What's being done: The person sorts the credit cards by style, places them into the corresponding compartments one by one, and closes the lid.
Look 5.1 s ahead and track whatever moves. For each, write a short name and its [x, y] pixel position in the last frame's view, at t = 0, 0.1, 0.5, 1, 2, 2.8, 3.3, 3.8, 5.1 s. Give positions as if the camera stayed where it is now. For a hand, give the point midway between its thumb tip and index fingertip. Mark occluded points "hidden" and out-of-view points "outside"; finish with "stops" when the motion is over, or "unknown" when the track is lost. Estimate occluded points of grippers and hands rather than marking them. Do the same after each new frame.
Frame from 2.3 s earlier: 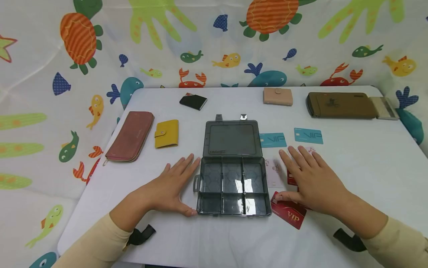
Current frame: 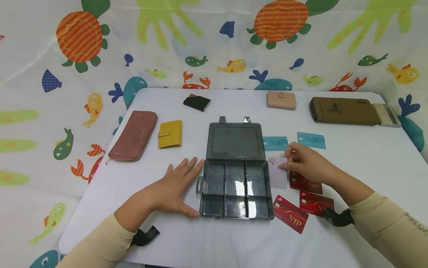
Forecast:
pink floral card: [278, 172] [278, 171] [281, 157] [259, 162] [215, 175] [214, 180] stops
right hand: [281, 164] [282, 161] [287, 147] [264, 150] [219, 164] [216, 167] [226, 165] [251, 152] [302, 161]

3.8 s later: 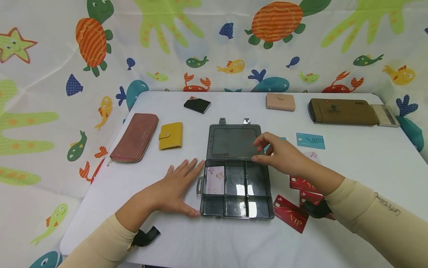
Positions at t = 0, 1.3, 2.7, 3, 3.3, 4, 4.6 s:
pink floral card: [310, 158] [310, 158] [311, 141] [303, 132] [282, 139] [245, 160] [221, 172]
right hand: [251, 152] [301, 161] [306, 144] [299, 133] [282, 140] [244, 158] [221, 171]

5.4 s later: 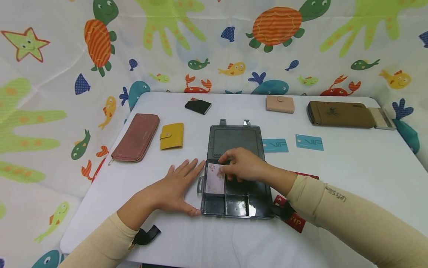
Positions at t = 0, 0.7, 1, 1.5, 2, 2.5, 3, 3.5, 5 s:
blue VIP card: [274, 145] [274, 145] [274, 145] [274, 145] [274, 145] [276, 143] [280, 137] [273, 133] [237, 178]
right hand: [215, 169] [218, 163] [236, 152] [271, 143] [279, 145] [282, 145] [284, 142] [280, 136] [234, 168]

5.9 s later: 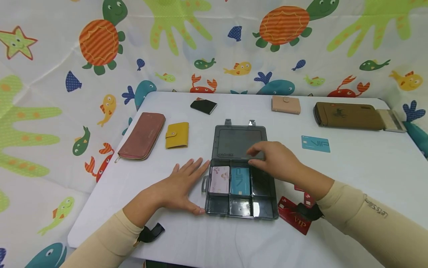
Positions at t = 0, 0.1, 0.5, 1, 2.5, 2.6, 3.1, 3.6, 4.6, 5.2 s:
blue VIP card: [316, 144] [316, 144] [316, 144] [316, 144] [298, 144] [290, 147] [259, 162] [244, 170] [240, 179] [240, 179]
right hand: [246, 160] [256, 154] [296, 143] [316, 144] [297, 139] [290, 141] [255, 155] [239, 164] [231, 162] [272, 155]

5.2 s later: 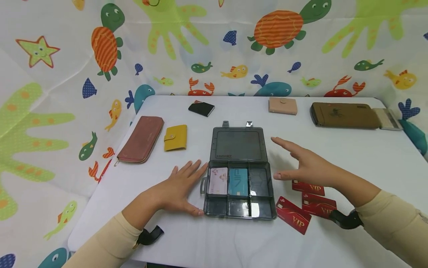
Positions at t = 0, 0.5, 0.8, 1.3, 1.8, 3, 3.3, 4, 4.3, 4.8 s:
red VIP card: [308, 187] [308, 187] [308, 187] [308, 181] [295, 169] [259, 181] stops
right hand: [269, 157] [296, 175] [305, 184] [305, 181] [296, 170] [261, 179] [269, 169] [314, 191] [321, 200] [322, 205]

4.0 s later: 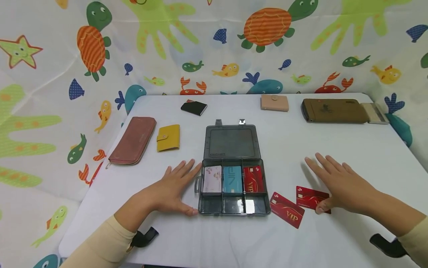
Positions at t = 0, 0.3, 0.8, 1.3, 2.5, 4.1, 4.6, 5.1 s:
red VIP card: [313, 199] [315, 197] [315, 197] [308, 192] [254, 177] stops
red VIP card: [287, 210] [287, 210] [287, 210] [287, 210] [287, 210] [287, 210] [289, 204] [293, 203]
right hand: [306, 186] [313, 194] [314, 200] [310, 192] [263, 183] [282, 205] [287, 209] [293, 201]

